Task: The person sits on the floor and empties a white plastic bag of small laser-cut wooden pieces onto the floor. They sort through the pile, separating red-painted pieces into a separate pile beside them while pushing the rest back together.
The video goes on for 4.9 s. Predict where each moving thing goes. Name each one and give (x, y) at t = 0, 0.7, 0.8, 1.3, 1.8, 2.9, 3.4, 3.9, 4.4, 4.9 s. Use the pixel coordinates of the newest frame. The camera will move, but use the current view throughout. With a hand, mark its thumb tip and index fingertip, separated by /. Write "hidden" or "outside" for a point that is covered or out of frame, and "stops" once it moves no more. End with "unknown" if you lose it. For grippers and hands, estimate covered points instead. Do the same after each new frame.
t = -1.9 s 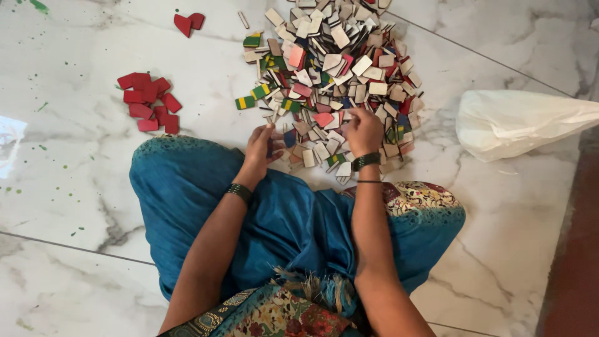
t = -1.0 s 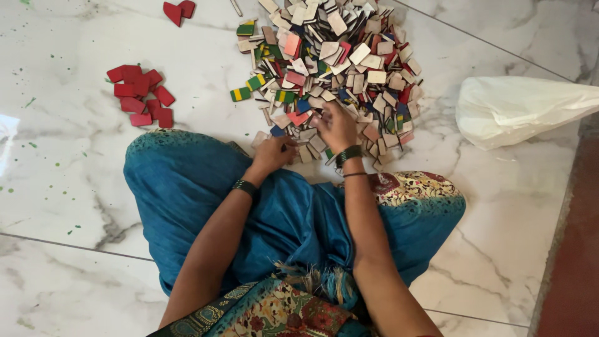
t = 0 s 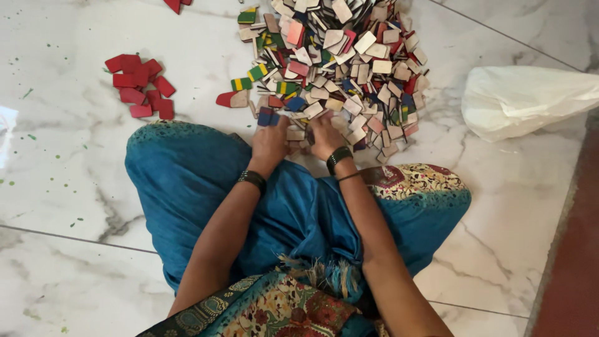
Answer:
bunch of blue wooden tiles: (268, 118) (266, 113) (266, 112) (271, 116) (262, 113) hidden (465, 119) (452, 196) (455, 194) (470, 198)
plain wooden tile: hidden (330, 89) (329, 91) (348, 89) hidden hidden hidden hidden hidden hidden
left hand: (289, 146)/(285, 127) (296, 120)/(285, 99) (297, 122)/(289, 101) (273, 122)/(262, 103) (270, 113)/(257, 98) (249, 101)/(288, 86) (234, 91)/(265, 83) (289, 114)/(304, 116) (307, 147)/(311, 146) (310, 143)/(314, 123)
right hand: (310, 145)/(312, 126) (342, 97)/(344, 87) (345, 96)/(346, 88) (355, 95)/(358, 87) (309, 119)/(307, 114) (309, 103)/(295, 100) (453, 134)/(464, 116) (452, 198)/(459, 198) (464, 200)/(479, 200) (383, 119)/(381, 111)

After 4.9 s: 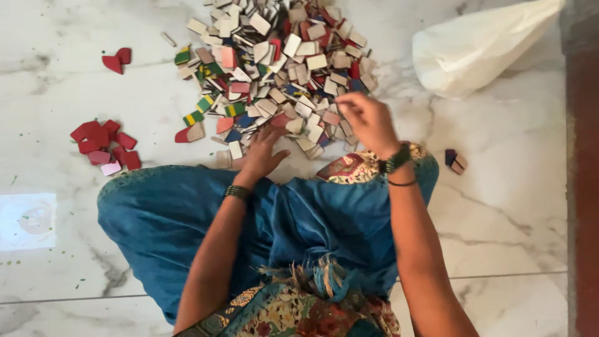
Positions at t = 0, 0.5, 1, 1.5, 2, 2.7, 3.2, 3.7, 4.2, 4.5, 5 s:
blue tile with red stripe: hidden hidden hidden hidden (308, 108) (312, 117) (314, 123) (361, 126) (416, 131) (429, 173) hidden
left hand: (287, 152)/(284, 132) (274, 195)/(272, 191) (278, 178)/(283, 162) (285, 155)/(283, 126) (292, 155)/(291, 131) (276, 135)/(279, 126) (277, 134)/(279, 118) (277, 138)/(274, 120) (260, 142)/(257, 125) (262, 146)/(262, 130) (264, 146)/(263, 133)
right hand: (343, 109)/(339, 102) (331, 152)/(337, 123) (304, 129)/(306, 123) (298, 141)/(293, 120) (307, 116)/(304, 96) (320, 150)/(329, 141) (311, 132)/(307, 117) (315, 116)/(312, 107) (459, 136)/(464, 123) (450, 164)/(459, 156) (433, 158)/(437, 146)

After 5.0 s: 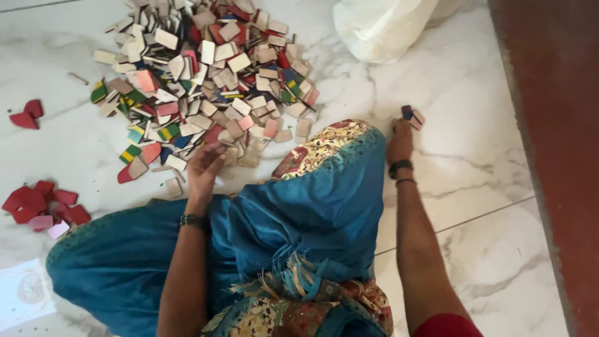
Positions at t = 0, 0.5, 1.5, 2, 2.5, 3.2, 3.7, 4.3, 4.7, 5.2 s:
bunch of green and yellow striped tiles: hidden hidden (259, 116) (246, 123) (228, 152) (205, 152) (209, 150) (191, 146) (190, 142) (184, 140)
green tile with yellow stripe: (171, 131) (171, 131) (171, 131) (171, 131) (171, 131) (171, 131) (171, 131) (178, 128) (188, 126) (194, 120)
left hand: (223, 157)/(219, 144) (235, 151)/(233, 145) (222, 154)/(206, 145) (229, 152)/(221, 136) (222, 146)/(221, 136) (200, 144)/(199, 135) (183, 138)/(205, 131) (189, 138)/(178, 129) (184, 145)/(174, 131) (190, 141)/(175, 132)
right hand: (391, 123)/(391, 110) (321, 63)/(313, 58) (272, 108)/(255, 96) (258, 116)/(252, 112) (264, 118)/(264, 111) (266, 120)/(267, 109) (228, 127)/(209, 115) (205, 128)/(198, 118) (213, 128)/(210, 112) (214, 135)/(218, 129)

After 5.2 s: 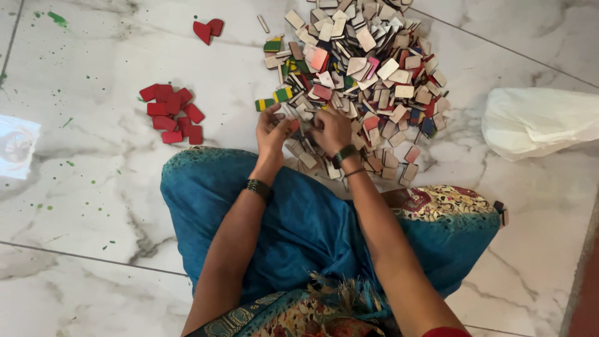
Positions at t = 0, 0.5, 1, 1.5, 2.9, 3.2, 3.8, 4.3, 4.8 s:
bunch of green and yellow striped tiles: (285, 116) (282, 110) (279, 103) (316, 136) (468, 260) (475, 258) stops
red wooden tile: hidden hidden hidden hidden (337, 158) (337, 158) (337, 158) (335, 154) (311, 127)
left hand: (288, 120)/(279, 105) (266, 109)/(268, 92) (273, 99)/(280, 93) (309, 125)/(317, 117) (305, 141)/(307, 139) (302, 136)/(303, 133) (318, 144)/(320, 139) (325, 149)/(330, 139) (307, 129)/(305, 116)
right hand: (310, 126)/(318, 124) (338, 111)/(353, 97) (327, 110)/(321, 99) (320, 106)/(303, 107) (510, 276)/(482, 251) (539, 260)/(521, 247) (350, 131)/(346, 126) (344, 151)/(343, 125) (376, 135)/(375, 123)

